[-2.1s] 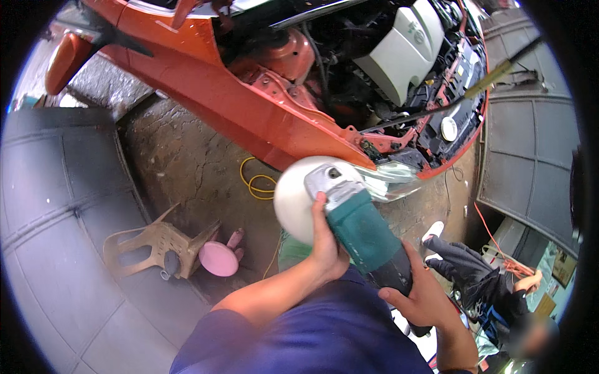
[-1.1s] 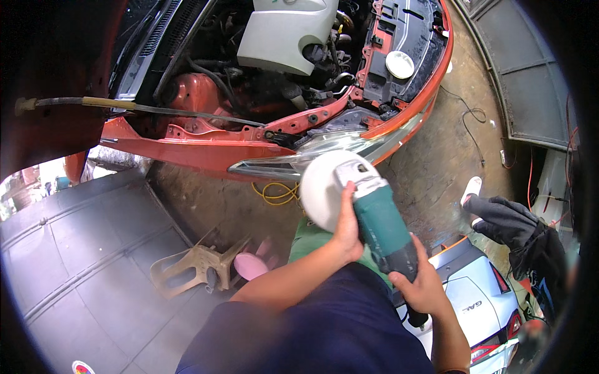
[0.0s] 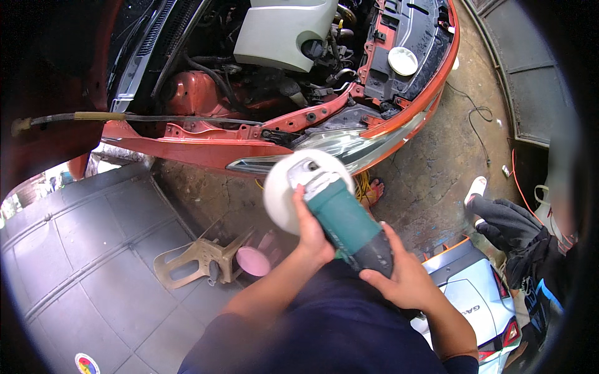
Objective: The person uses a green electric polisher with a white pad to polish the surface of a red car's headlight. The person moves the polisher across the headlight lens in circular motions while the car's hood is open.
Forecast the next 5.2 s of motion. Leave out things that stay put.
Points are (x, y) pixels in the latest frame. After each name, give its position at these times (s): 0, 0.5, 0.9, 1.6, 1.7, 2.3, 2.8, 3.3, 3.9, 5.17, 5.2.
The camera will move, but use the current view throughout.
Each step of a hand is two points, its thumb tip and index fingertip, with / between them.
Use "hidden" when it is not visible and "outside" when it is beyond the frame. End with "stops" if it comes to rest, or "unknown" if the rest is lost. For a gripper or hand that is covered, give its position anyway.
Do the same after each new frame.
green electric polisher with white pad: (331, 208) (310, 211) (400, 202) (411, 202) (424, 194) (397, 204) (433, 184) (450, 174) (441, 189) (414, 198) (414, 197)
left hand: (297, 184)/(344, 184) (275, 193)/(319, 189) (376, 169)/(405, 183) (387, 167)/(416, 181) (403, 159)/(430, 176) (358, 180)/(395, 183) (405, 156)/(433, 164) (424, 144)/(451, 154) (417, 162)/(440, 170) (390, 173)/(418, 177) (389, 173)/(417, 177)
right hand: (366, 276)/(392, 225) (345, 280)/(372, 223) (405, 272)/(431, 236) (421, 264)/(445, 225) (432, 256)/(455, 221) (421, 267)/(438, 223) (449, 246)/(465, 208) (462, 233)/(480, 197) (457, 247)/(471, 209) (440, 258)/(455, 216) (439, 259)/(453, 216)

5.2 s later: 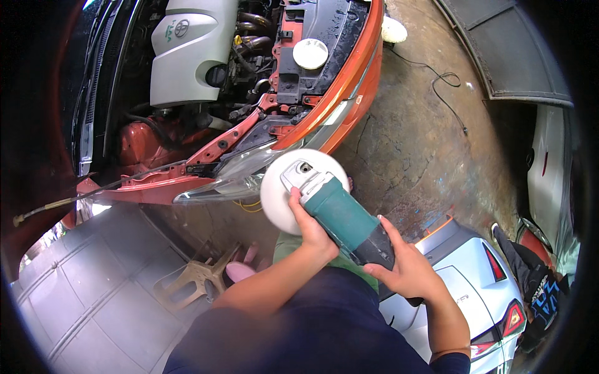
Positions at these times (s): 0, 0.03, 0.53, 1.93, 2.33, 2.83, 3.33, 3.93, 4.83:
green electric polisher with white pad: (329, 204) (330, 203) (390, 154) (286, 233) (251, 250) (243, 244) (310, 219) (268, 244) (309, 217)
left hand: (296, 184)/(338, 178) (295, 184)/(337, 178) (355, 124)/(399, 133) (283, 231)/(294, 228) (234, 234)/(261, 234) (211, 218)/(260, 220) (277, 196)/(334, 211) (241, 218)/(290, 242) (284, 187)/(336, 209)
right hand: (372, 267)/(392, 213) (369, 267)/(389, 214) (408, 222)/(433, 177) (280, 279)/(303, 258) (253, 292)/(281, 271) (252, 297)/(285, 269) (309, 278)/(348, 252) (265, 298)/(305, 277) (304, 277)/(347, 254)

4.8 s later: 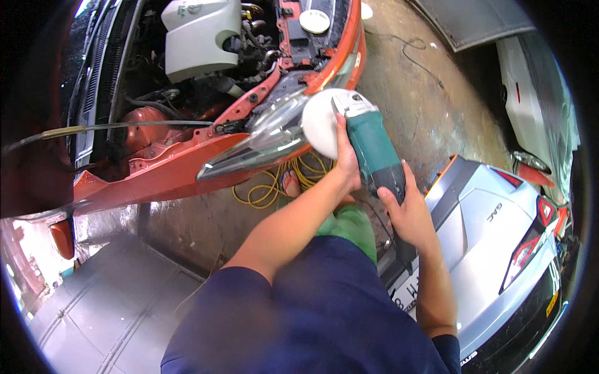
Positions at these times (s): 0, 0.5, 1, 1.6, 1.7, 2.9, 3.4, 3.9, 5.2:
green electric polisher with white pad: (363, 137) (349, 158) (317, 191) (438, 174) (458, 172) (495, 183) (420, 237) (402, 272) (425, 300)
left hand: (330, 116)/(380, 128) (313, 137)/(367, 148) (280, 179)/(338, 178) (292, 243)/(298, 249) (307, 248)/(313, 254) (290, 273)/(294, 272) (272, 227)/(273, 226) (299, 233)/(296, 227) (315, 272)/(303, 259)
right hand: (381, 191)/(405, 165) (366, 218)/(393, 186) (341, 256)/(368, 209) (433, 257)/(434, 230) (443, 252)/(444, 228) (450, 249)/(450, 230) (366, 286)/(380, 267) (351, 307)/(366, 292) (380, 324)/(402, 303)

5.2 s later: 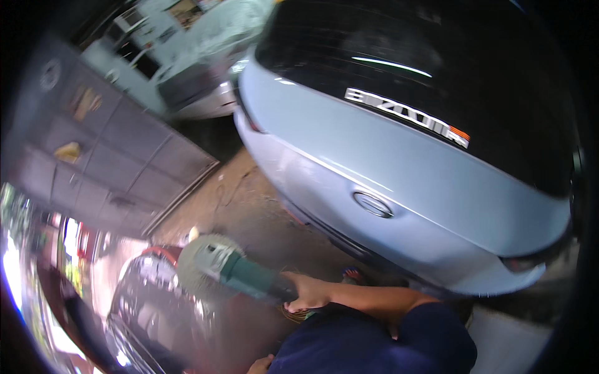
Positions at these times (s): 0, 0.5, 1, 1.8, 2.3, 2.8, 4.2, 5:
green electric polisher with white pad: (239, 272) (251, 253) (253, 252) (252, 261) (228, 289) (240, 328) (208, 293) (195, 302)
left hand: (268, 340)/(277, 342) (288, 345)/(301, 345) (303, 331)/(317, 328) (317, 343)/(326, 346) (315, 368)/(326, 373) (232, 331)/(243, 327) (197, 296)/(212, 294) (186, 304)/(198, 298)
right hand: (289, 308)/(273, 283) (301, 301)/(288, 279) (308, 298)/(294, 280) (307, 294)/(299, 283) (277, 312)/(267, 299) (273, 327)/(257, 311) (227, 294)/(223, 277) (204, 296)/(204, 281)

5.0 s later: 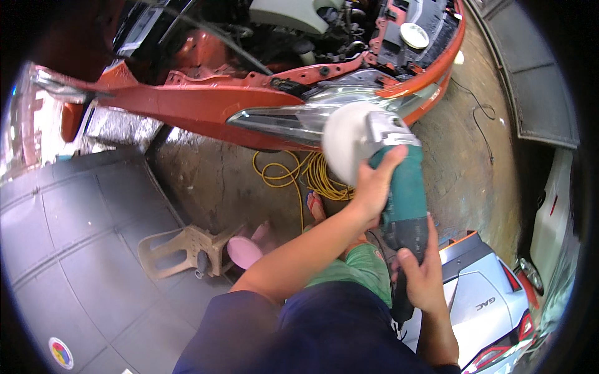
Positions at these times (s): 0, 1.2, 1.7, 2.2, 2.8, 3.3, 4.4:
green electric polisher with white pad: (395, 164) (375, 202) (269, 268) (266, 244) (276, 197) (276, 205) (290, 202)
left hand: (396, 148)/(399, 157) (372, 216)/(382, 191) (302, 293)/(268, 258) (286, 257)/(265, 229) (284, 222)/(268, 186) (281, 228)/(275, 188) (298, 227)/(292, 188)
right hand: (400, 252)/(425, 216) (391, 276)/(407, 230) (412, 51)/(429, 35) (429, 67)/(436, 47) (371, 150)/(369, 136) (356, 157)/(355, 149) (356, 159)/(360, 156)

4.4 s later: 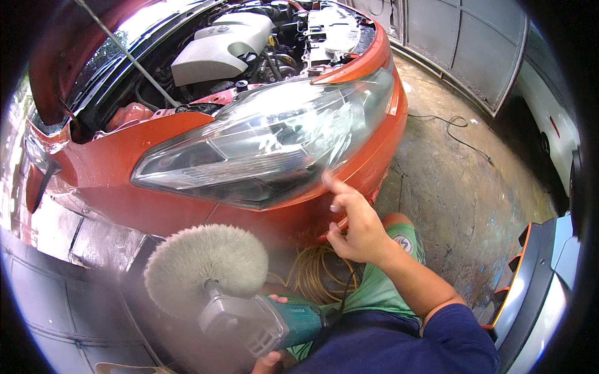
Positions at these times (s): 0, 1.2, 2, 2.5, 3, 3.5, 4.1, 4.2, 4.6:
green electric polisher with white pad: (251, 316) (279, 299) (309, 287) (253, 280) (333, 270) (288, 283) (339, 260) (310, 266) (376, 257)
left hand: (275, 355)/(255, 295) (300, 347)/(300, 294) (318, 349)/(325, 280) (226, 325)/(253, 255) (329, 274)/(352, 249) (253, 252)/(323, 274) (302, 212)/(362, 254) (264, 204)/(342, 252) (351, 210)/(388, 250)
right hand: (340, 209)/(341, 194) (366, 173)/(371, 143) (368, 245)/(338, 204) (336, 347)/(325, 278) outside/(403, 298) outside/(393, 341) outside/(436, 327) outside/(421, 331) outside/(456, 323)

